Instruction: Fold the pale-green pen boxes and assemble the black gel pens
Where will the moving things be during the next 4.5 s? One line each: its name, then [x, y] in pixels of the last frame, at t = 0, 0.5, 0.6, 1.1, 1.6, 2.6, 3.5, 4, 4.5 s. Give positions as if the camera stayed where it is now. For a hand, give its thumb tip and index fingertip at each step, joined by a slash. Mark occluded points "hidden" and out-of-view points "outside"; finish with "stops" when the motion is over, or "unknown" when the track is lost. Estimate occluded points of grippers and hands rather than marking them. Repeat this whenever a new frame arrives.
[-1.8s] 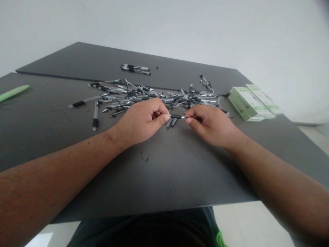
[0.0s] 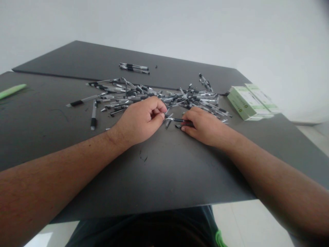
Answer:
black gel pen: [184, 121] [184, 122] [184, 122] [186, 116] [186, 121] [190, 107] [188, 111] [186, 112] [185, 114]
clear pen cap with black clip: [178, 126] [180, 126] [180, 126] [178, 119] [172, 121] [166, 106] [167, 108] [170, 110] [171, 112]
left hand: [162, 116]/[163, 114] [162, 116]/[164, 115] [162, 116]/[164, 114] [166, 119]/[169, 117] [170, 125]/[171, 122] [161, 109]/[160, 107] [162, 112]/[161, 108] [164, 113]/[164, 110] [167, 116]/[167, 112]
right hand: [183, 128]/[181, 125] [184, 128]/[181, 125] [184, 128]/[181, 125] [186, 121]/[180, 118] [181, 126]/[180, 124] [192, 111]/[187, 110] [190, 113]/[186, 112] [189, 114]/[185, 113] [188, 116]/[183, 115]

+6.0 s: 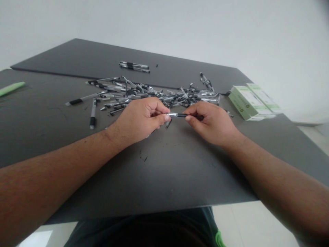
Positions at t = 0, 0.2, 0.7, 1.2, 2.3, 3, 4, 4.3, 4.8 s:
black gel pen: [186, 115] [186, 115] [186, 113] [179, 102] [179, 76] [136, 69] [135, 67] stops
clear pen cap with black clip: [173, 115] [173, 115] [172, 111] [159, 99] [166, 75] [126, 68] hidden hidden hidden
left hand: [168, 118]/[168, 116] [167, 117]/[167, 115] [166, 114]/[165, 111] [151, 101]/[152, 99] [160, 111]/[161, 113] [160, 115]/[161, 115] [161, 115]/[164, 117] [161, 115]/[163, 116] [161, 112]/[161, 114]
right hand: [188, 118]/[183, 118] [187, 118]/[183, 118] [188, 116]/[184, 115] [195, 107]/[189, 104] [195, 82]/[192, 82] [145, 76]/[147, 73] [204, 91]/[203, 90] [207, 102]/[206, 102] [194, 116]/[193, 116]

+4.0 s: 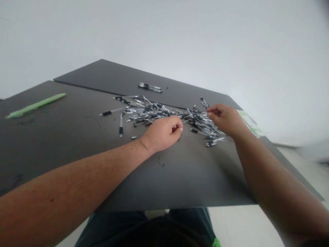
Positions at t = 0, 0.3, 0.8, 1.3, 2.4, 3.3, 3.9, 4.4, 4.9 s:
left hand: [177, 130]/[180, 132] [178, 130]/[179, 131] [178, 128]/[178, 129] [174, 128]/[175, 129] [169, 137]/[165, 141] [167, 137]/[164, 140] [169, 138]/[165, 142] [169, 137]/[165, 140] [171, 136]/[167, 140]
right hand: [207, 114]/[206, 113] [209, 122]/[207, 122] [198, 132]/[197, 132] [199, 127]/[198, 127] [200, 127]/[200, 128] [200, 128]/[199, 128] [199, 129]/[199, 129] [199, 129]/[199, 129] [195, 137]/[194, 134]

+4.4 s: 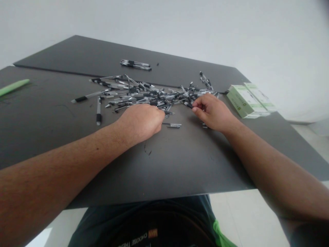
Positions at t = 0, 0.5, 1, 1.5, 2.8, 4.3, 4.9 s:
clear pen barrel with black grip: [191, 106] [194, 112] [186, 119] [198, 107] [195, 103] [193, 106] [186, 114]
thin pen ink refill: [166, 124] [168, 124] [166, 122] [173, 106] [172, 92] [176, 102] [172, 112]
left hand: [157, 121]/[154, 125] [159, 120]/[156, 125] [157, 114]/[157, 117] [154, 102]/[161, 95] [152, 88]/[151, 91] [164, 103]/[165, 104] [170, 116]/[172, 114]
right hand: [194, 109]/[193, 110] [189, 119]/[187, 116] [184, 122]/[184, 123] [193, 111]/[193, 112] [198, 105]/[193, 106] [195, 110]/[189, 108] [189, 117]/[188, 116]

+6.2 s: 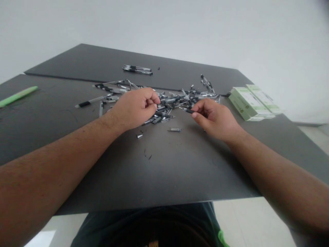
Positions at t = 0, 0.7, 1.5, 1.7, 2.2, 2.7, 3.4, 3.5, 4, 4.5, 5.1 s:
clear pen barrel with black grip: [191, 112] [191, 113] [189, 115] [189, 116] [188, 116] [187, 118] [185, 119] [184, 120] [183, 122] [183, 123] [184, 125]
small silver pen tip cone: [139, 136] [141, 134] [156, 127] [164, 119] [169, 113] [171, 112] [174, 119] [175, 119] [174, 121] stops
left hand: [155, 107]/[157, 106] [135, 135]/[137, 134] [150, 128]/[153, 129] [160, 122]/[163, 121] [169, 114]/[168, 114] [170, 113]/[169, 114] [170, 119]/[171, 119] [170, 119]/[172, 120] [169, 121]/[172, 122] [169, 123]/[171, 124] [170, 124]/[171, 125]
right hand: [193, 116]/[192, 114] [193, 117]/[192, 115] [191, 119]/[191, 117] [191, 119]/[190, 117] [190, 120]/[190, 119] [189, 121]/[189, 120] [187, 123]/[187, 122] [187, 123]/[186, 123] [185, 124]/[183, 126] [185, 126]/[184, 127] [185, 128]/[186, 127]

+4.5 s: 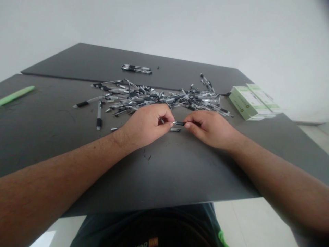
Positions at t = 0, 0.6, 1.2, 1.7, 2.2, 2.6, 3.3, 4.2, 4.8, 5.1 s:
clear pen barrel with black grip: [183, 123] [184, 125] [184, 125] [184, 124] [184, 124] [184, 124] [184, 123] [195, 110] stops
small silver pen tip cone: [174, 123] [175, 123] [175, 123] [174, 123] [174, 122] [175, 122] [175, 122] [186, 104] stops
left hand: [169, 123]/[171, 125] [170, 124]/[171, 125] [169, 123]/[171, 125] [172, 125]/[174, 121] [172, 123]/[172, 124] [172, 122]/[171, 124] [171, 122]/[171, 124] [169, 126]/[172, 125] [170, 134]/[171, 136] [169, 132]/[184, 126]
right hand: [185, 126]/[184, 127] [186, 129]/[186, 128] [186, 128]/[187, 128] [186, 128]/[187, 127] [185, 127]/[186, 128] [185, 128]/[188, 129] [184, 128]/[187, 129] [193, 113]/[198, 117] [191, 114]/[196, 118] [191, 114]/[196, 118]

